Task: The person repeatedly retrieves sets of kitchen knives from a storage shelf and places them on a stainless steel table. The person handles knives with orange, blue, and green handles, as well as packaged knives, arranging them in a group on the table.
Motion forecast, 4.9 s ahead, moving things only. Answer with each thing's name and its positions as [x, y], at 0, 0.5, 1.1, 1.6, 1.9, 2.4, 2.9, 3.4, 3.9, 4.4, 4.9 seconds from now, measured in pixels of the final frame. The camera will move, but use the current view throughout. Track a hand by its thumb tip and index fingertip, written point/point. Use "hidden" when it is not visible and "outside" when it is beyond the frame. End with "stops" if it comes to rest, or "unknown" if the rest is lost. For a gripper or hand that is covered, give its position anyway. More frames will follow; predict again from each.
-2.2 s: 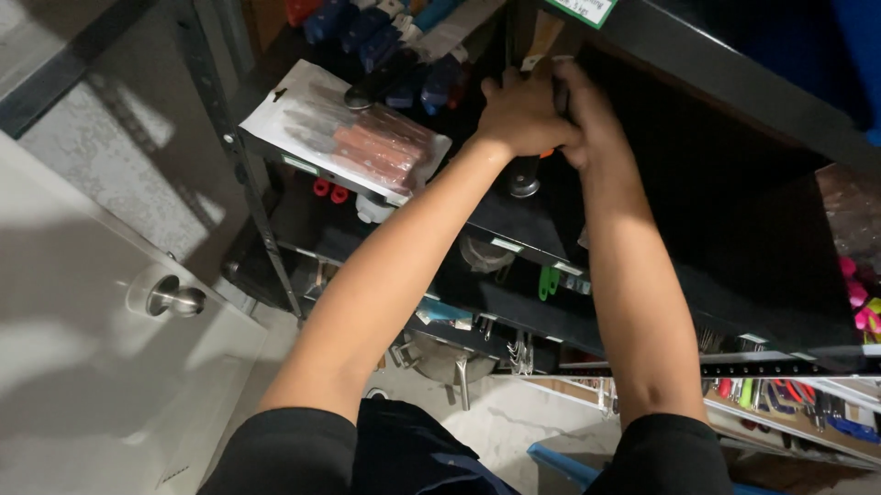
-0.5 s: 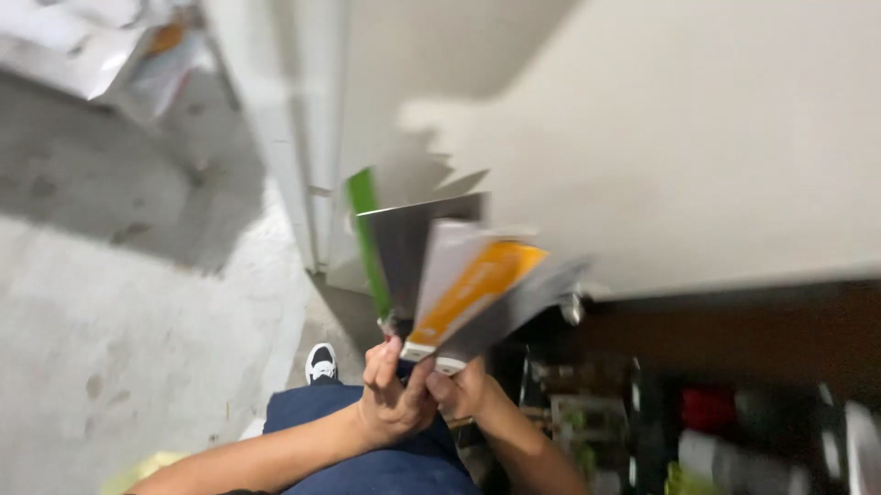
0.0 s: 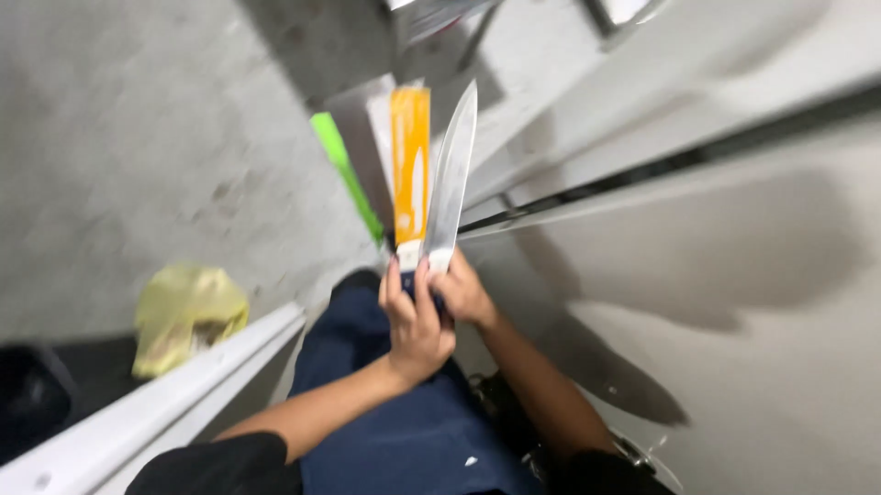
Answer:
bunch of knives with green and orange sleeves and a bare blade: [406, 206] [341, 56] outside outside outside outside outside outside outside outside outside
left hand: [445, 300]/[419, 263] [371, 160]/[356, 106] outside outside outside outside outside outside outside outside outside
right hand: [432, 276]/[422, 246] [393, 146]/[383, 140] outside outside outside outside outside outside outside outside outside

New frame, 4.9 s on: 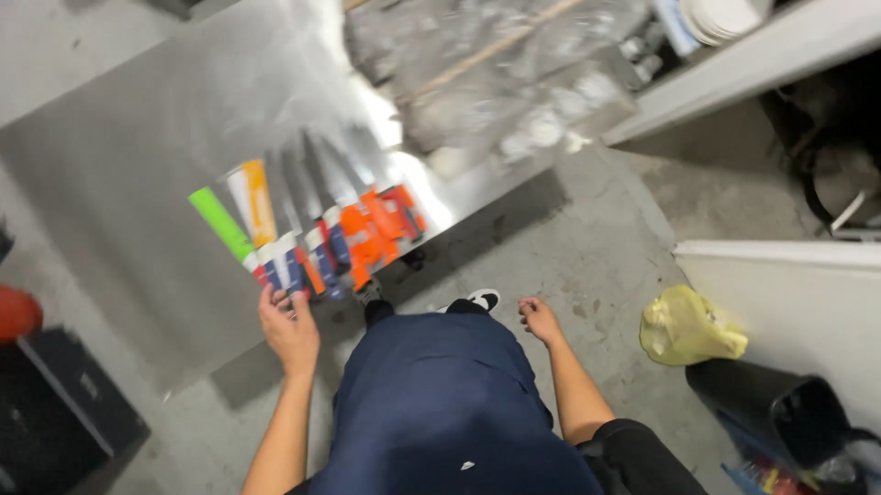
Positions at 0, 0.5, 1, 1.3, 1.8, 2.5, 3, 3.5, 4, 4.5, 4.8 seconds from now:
bunch of knives with green and orange sleeves and a bare blade: [257, 239] [302, 218] stops
left hand: [303, 294]/[269, 286] [577, 253]/[565, 250] [712, 169]/[686, 177] [856, 134]/[836, 131] outside outside outside outside outside outside outside
right hand: [522, 304]/[518, 303] [622, 337]/[614, 335] [695, 320]/[682, 325] [776, 285]/[759, 288] [796, 250]/[784, 250] outside outside outside outside outside outside

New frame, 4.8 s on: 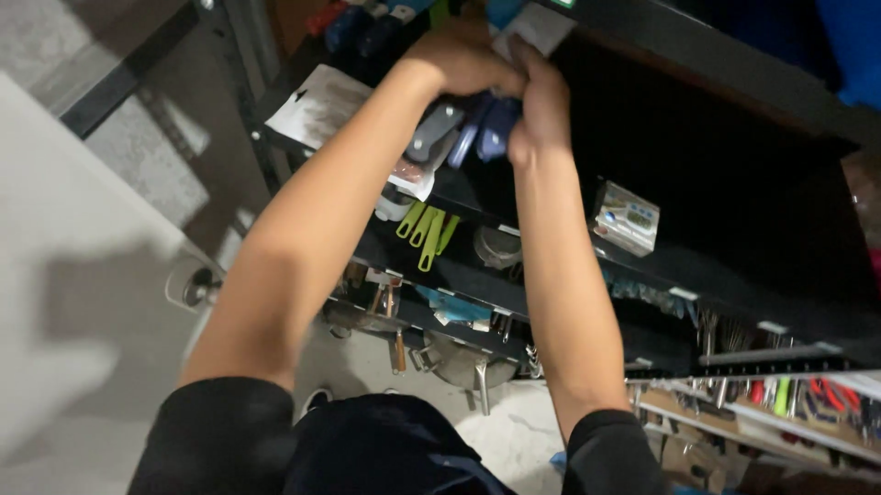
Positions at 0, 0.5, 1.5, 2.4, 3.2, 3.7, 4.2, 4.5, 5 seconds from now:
bunch of knives in white, blue and orange sleeves: [479, 99] [402, 223] outside hidden hidden hidden hidden hidden hidden
left hand: [516, 89]/[493, 60] [395, 331]/[341, 232] outside unknown
right hand: [522, 46]/[507, 36] [389, 292]/[397, 248] outside unknown

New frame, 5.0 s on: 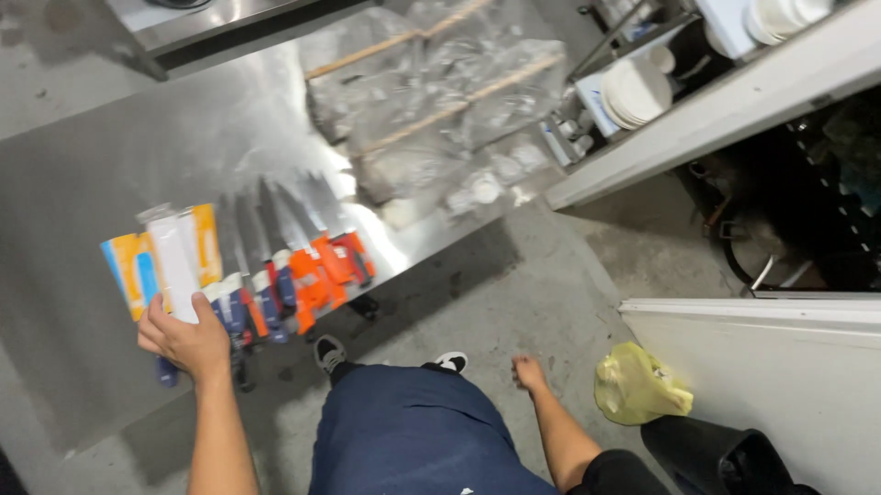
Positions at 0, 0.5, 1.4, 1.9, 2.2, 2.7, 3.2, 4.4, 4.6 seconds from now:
left hand: [197, 302]/[162, 301] [496, 308]/[479, 301] [719, 187]/[707, 187] [804, 201]/[792, 199] outside outside outside outside outside
right hand: [512, 356]/[510, 361] [561, 384]/[556, 381] [717, 308]/[708, 308] [794, 255]/[782, 258] outside outside outside outside outside

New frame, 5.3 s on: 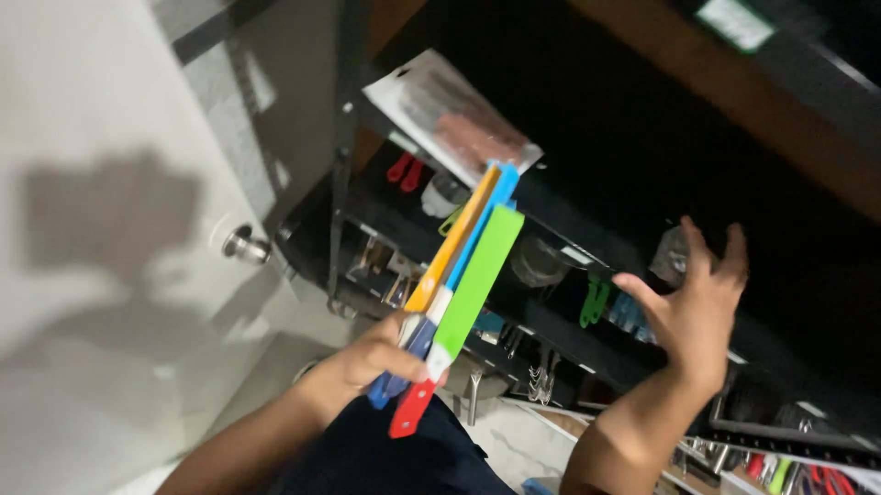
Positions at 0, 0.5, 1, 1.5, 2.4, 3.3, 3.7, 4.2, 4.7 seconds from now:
bunch of red- and blue-handled knives in green, blue and orange sleeves: [452, 293] [357, 366] [250, 423] [265, 394] [397, 176] [248, 414] outside outside outside
clear packet of brown-handled knives: [452, 121] [452, 121] [452, 121] [452, 121] [458, 143] [285, 431] outside outside outside
small silver box: [673, 256] [671, 261] [524, 155] [559, 181] [542, 130] hidden hidden outside outside
left hand: [421, 372]/[445, 337] [357, 446]/[371, 409] outside/[250, 470] [225, 486]/[235, 440] [431, 216]/[408, 207] [283, 486]/[281, 458] outside outside outside
right hand: [617, 276]/[689, 223] [627, 279]/[654, 252] [462, 200]/[491, 147] [493, 207]/[514, 189] [502, 176]/[516, 145] [330, 444]/[317, 437] outside outside outside

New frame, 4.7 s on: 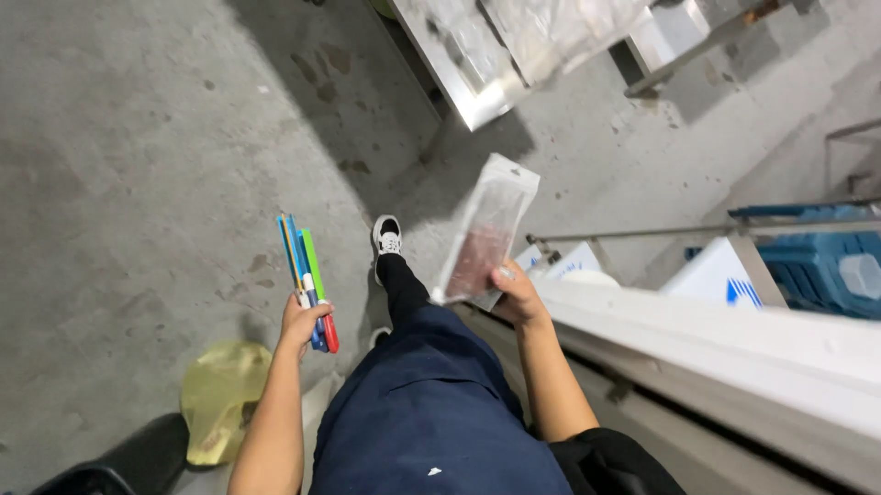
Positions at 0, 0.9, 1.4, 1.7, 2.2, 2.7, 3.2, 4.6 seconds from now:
bunch of red- and blue-handled knives in green, blue and orange sleeves: [307, 282] [112, 134] outside outside outside outside outside outside
clear packet of brown-handled knives: [486, 231] outside outside outside outside stops
small silver box: [435, 286] outside outside outside outside outside outside outside
left hand: [330, 306]/[318, 295] [195, 199]/[186, 207] outside outside outside outside outside outside
right hand: [496, 274]/[472, 253] outside outside outside outside outside outside outside

